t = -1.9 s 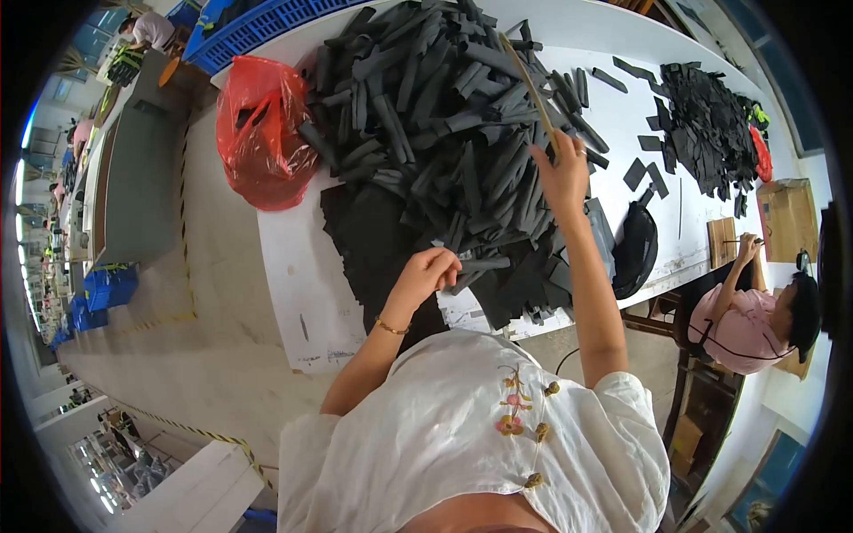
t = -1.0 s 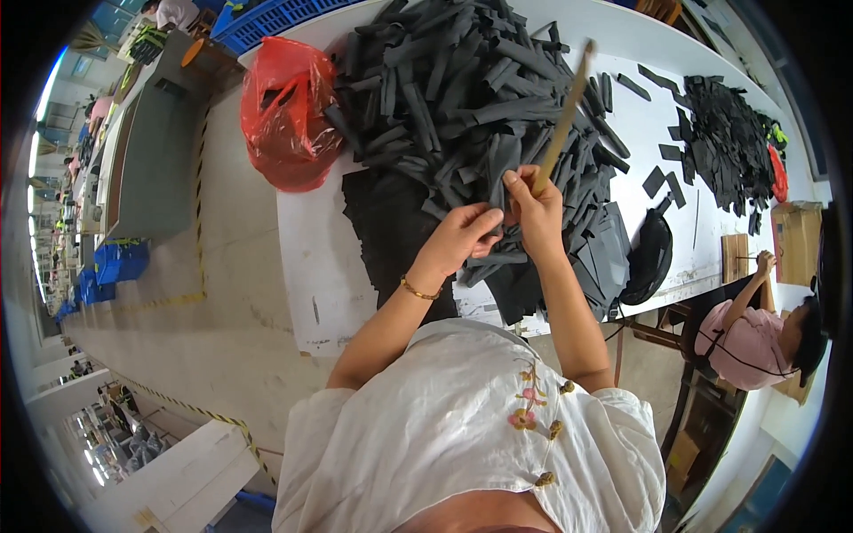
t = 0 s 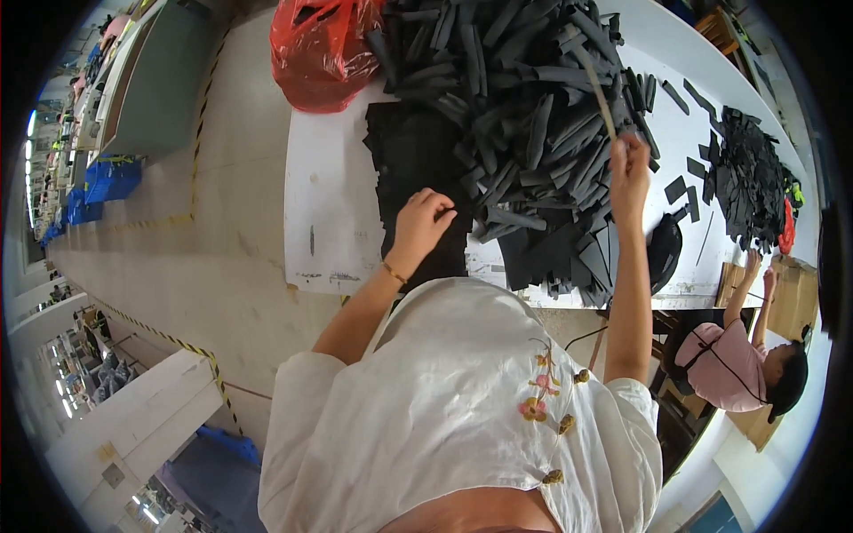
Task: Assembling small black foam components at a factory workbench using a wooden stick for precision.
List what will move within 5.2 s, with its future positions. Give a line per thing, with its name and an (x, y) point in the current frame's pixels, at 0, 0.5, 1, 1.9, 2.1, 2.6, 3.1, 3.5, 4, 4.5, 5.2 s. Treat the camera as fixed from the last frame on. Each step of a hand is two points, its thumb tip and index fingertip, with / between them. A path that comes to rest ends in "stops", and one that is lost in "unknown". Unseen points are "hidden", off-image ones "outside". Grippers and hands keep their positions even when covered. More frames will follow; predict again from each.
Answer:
wooden stick: (596, 87) (521, 231) (456, 196) (480, 178) (466, 147) (629, 131) (511, 186) (500, 215) (429, 183) (494, 229) (499, 210)
dark gray fabric sleeve: hidden (446, 203) (455, 201) (437, 190) (464, 209) (551, 193) hidden hidden hidden hidden hidden
dark gray fabric sleeve: hidden hidden hidden hidden hidden hidden hidden (438, 192) (448, 208) (482, 219) (457, 183)
left hand: (453, 213)/(449, 206) (449, 208)/(447, 206) (450, 203)/(432, 187) (388, 142)/(402, 148) (436, 167)/(447, 171) (499, 240)/(492, 262) (441, 192)/(437, 188) (442, 197)/(441, 191) (426, 178)/(440, 180) (357, 141)/(375, 144) (437, 166)/(452, 169)
right hand: (615, 143)/(621, 137) (563, 252)/(561, 247) (498, 233)/(493, 225) (488, 253)/(502, 229) (477, 211)/(482, 211) (602, 152)/(592, 164) (553, 224)/(552, 217) (537, 235)/(536, 226) (462, 227)/(464, 226) (526, 269)/(525, 277) (515, 260)/(520, 263)

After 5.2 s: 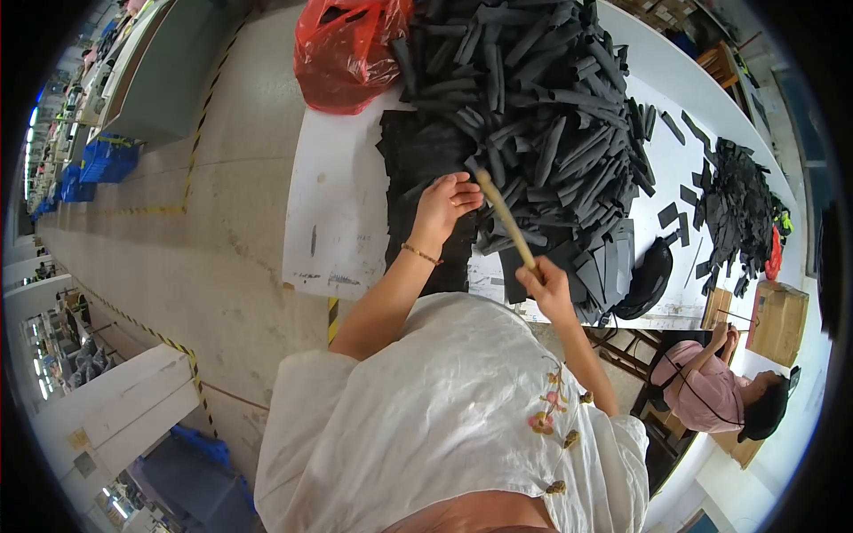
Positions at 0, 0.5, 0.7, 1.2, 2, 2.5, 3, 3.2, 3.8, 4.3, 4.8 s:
wooden stick: (508, 223) (487, 159) (477, 142) (591, 116) (670, 131) (424, 245) (409, 269) (396, 282) (380, 286) (424, 223) (458, 190)
dark gray fabric sleeve: (469, 193) (449, 187) (461, 207) (510, 212) (577, 184) hidden hidden hidden hidden hidden hidden
dark gray fabric sleeve: hidden hidden hidden hidden hidden hidden hidden (396, 141) (396, 141) (420, 125) (414, 123)
left hand: (451, 175)/(465, 179) (431, 194)/(426, 187) (464, 214)/(459, 200) (497, 276)/(494, 286) (501, 283)/(500, 271) (428, 118)/(417, 116) (434, 152)/(418, 143) (417, 170)/(403, 159) (401, 175)/(387, 165) (420, 129)/(411, 113) (406, 190)/(403, 182)
right hand: (520, 271)/(524, 275) (480, 213)/(484, 213) (475, 196)/(477, 200) (554, 157)/(543, 168) (627, 156)/(619, 164) (446, 271)/(449, 244) (431, 295)/(425, 265) (422, 309)/(413, 279) (412, 309)/(401, 282) (453, 262)/(455, 259) (503, 225)/(501, 215)

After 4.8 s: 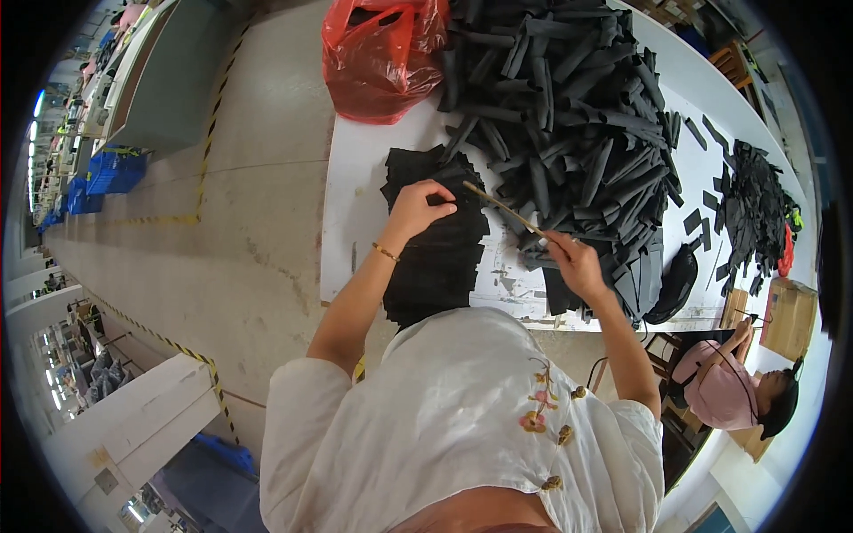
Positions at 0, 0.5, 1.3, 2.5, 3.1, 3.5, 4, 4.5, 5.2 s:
wooden stick: (507, 209) (505, 230) (463, 293) (551, 31) (529, 222) (457, 209) (448, 234) (467, 212) (525, 63)
dark gray fabric sleeve: (446, 197) (497, 225) (405, 213) (531, 103) hidden hidden hidden hidden hidden
dark gray fabric sleeve: hidden hidden hidden hidden (459, 203) (480, 216) (426, 210) (452, 218) (501, 177)
left hand: (452, 209)/(448, 200) (481, 230)/(479, 222) (350, 155)/(367, 154) (469, 245)/(463, 256) (461, 208)/(459, 199) (491, 224)/(495, 203) (413, 173)/(421, 178) (419, 169)/(429, 173) (484, 229)/(487, 248)
right hand: (552, 245)/(548, 234) (534, 251)/(529, 237) (509, 311)/(511, 312) (542, 68)/(553, 71) (575, 243)/(576, 232) (505, 235)/(501, 220) (473, 261)/(475, 261) (465, 237)/(474, 222) (524, 121)/(532, 123)

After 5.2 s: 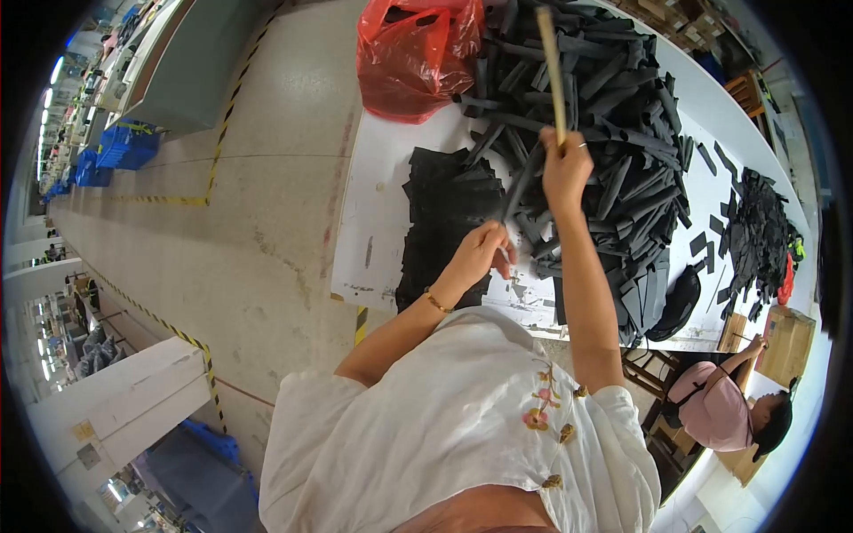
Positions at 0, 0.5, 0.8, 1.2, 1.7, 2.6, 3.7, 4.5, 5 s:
wooden stick: (553, 77) (547, 204) (544, 227) (469, 201) (476, 246) (490, 127) (533, 224) (532, 216) (479, 198)
dark gray fabric sleeve: hidden hidden (472, 194) (476, 208) (441, 211) (498, 204) hidden hidden hidden
dark gray fabric sleeve: hidden hidden hidden hidden hidden hidden (470, 195) (448, 186) (508, 215)
left hand: (503, 233)/(504, 252) (477, 202)/(476, 200) (476, 197)/(476, 193) (457, 187)/(449, 172) (431, 168)/(438, 175) (496, 215)/(496, 237) (474, 196)/(474, 190) (450, 187)/(451, 181) (509, 228)/(510, 222)
right hand: (548, 132)/(555, 135) (588, 229)/(586, 222) (586, 249)/(586, 242) (504, 241)/(501, 224) (505, 279)/(510, 278) (507, 184)/(513, 192) (575, 245)/(574, 238) (579, 244)/(576, 231) (522, 234)/(521, 216)

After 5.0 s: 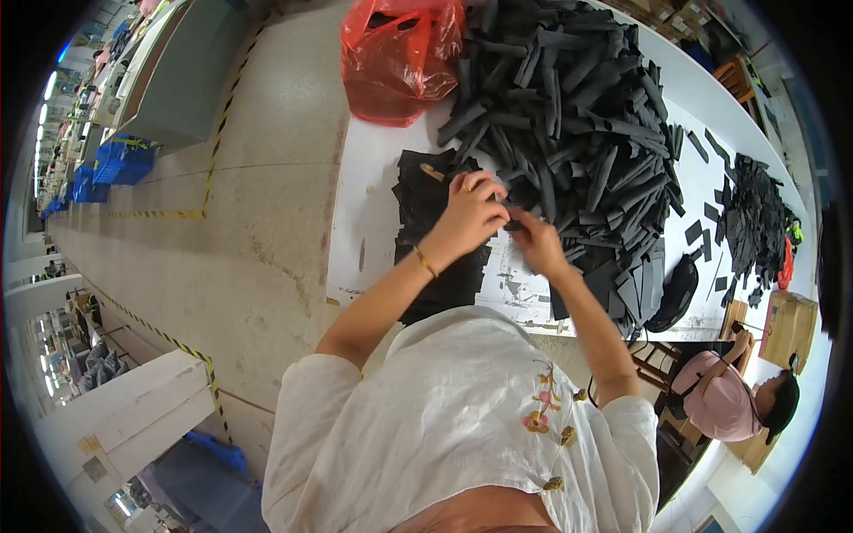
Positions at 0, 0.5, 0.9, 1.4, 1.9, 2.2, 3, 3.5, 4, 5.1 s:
wooden stick: (469, 196) (456, 228) (476, 239) (524, 128) (551, 111) (546, 214) (434, 190) (470, 266) (526, 207) (581, 148)
dark gray fabric sleeve: (498, 211) (435, 206) (432, 201) (498, 200) hidden hidden hidden hidden hidden hidden
dark gray fabric sleeve: hidden hidden hidden hidden hidden (463, 188) (463, 218) (427, 221) (425, 218) (533, 232)
left hand: (500, 224)/(500, 217) (422, 172)/(427, 181) (408, 160)/(411, 172) (493, 218)/(492, 237) (476, 194)/(475, 185) (470, 191)/(470, 185) (451, 187)/(462, 192) (370, 149)/(380, 153) (411, 185)/(414, 190) (513, 254)/(506, 258)
right hand: (514, 229)/(512, 212) (479, 259)/(481, 253) (498, 275)/(512, 268) (508, 174)/(511, 183) (566, 157)/(570, 150) (587, 235)/(586, 229) (474, 231)/(471, 216) (511, 305)/(517, 306) (526, 252)/(536, 249) (558, 212)/(563, 208)

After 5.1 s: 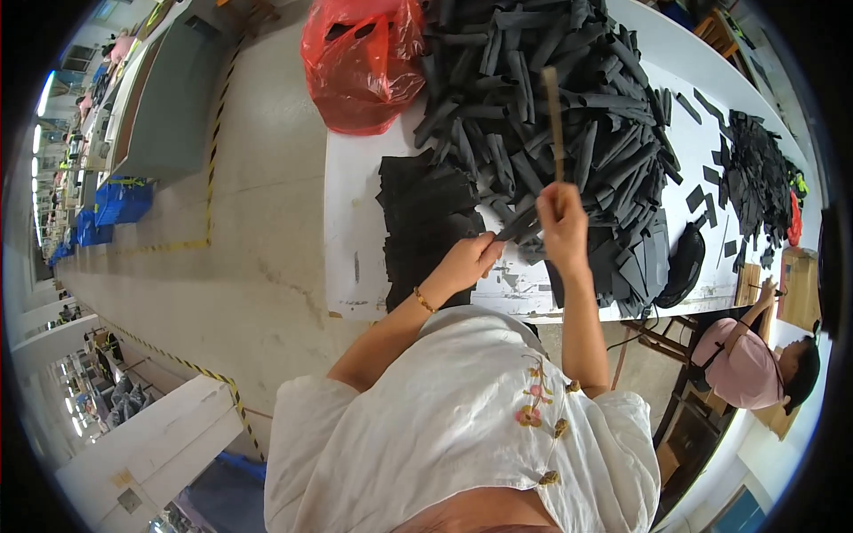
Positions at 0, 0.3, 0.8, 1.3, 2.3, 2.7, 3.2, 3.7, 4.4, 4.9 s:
wooden stick: (556, 129) (647, 115) (620, 108) (523, 124) (508, 144) (499, 148) (502, 150) (507, 156) (508, 206) (453, 198)
dark gray fabric sleeve: (518, 224) (547, 186) (540, 207) hidden hidden hidden hidden hidden hidden hidden
dark gray fabric sleeve: hidden hidden hidden hidden hidden (484, 179) (481, 190) (503, 197) hidden hidden
dark gray fabric sleeve: hidden hidden hidden hidden hidden hidden hidden hidden (439, 198) (460, 212)
left hand: (501, 249)/(496, 253) (468, 268)/(467, 281) (500, 251)/(503, 255) (490, 197)/(492, 191) (464, 210)/(473, 224) (482, 201)/(483, 205) (469, 208)/(476, 211) (465, 213)/(468, 213) (444, 201)/(439, 195) (468, 210)/(449, 183)
right hand: (540, 200)/(546, 195) (593, 158)/(599, 152) (575, 157)/(579, 150) (506, 194)/(512, 197) (516, 183)/(522, 185) (498, 203)/(500, 207) (499, 201)/(498, 216) (507, 219)/(510, 201) (555, 224)/(553, 214) (489, 238)/(487, 223)

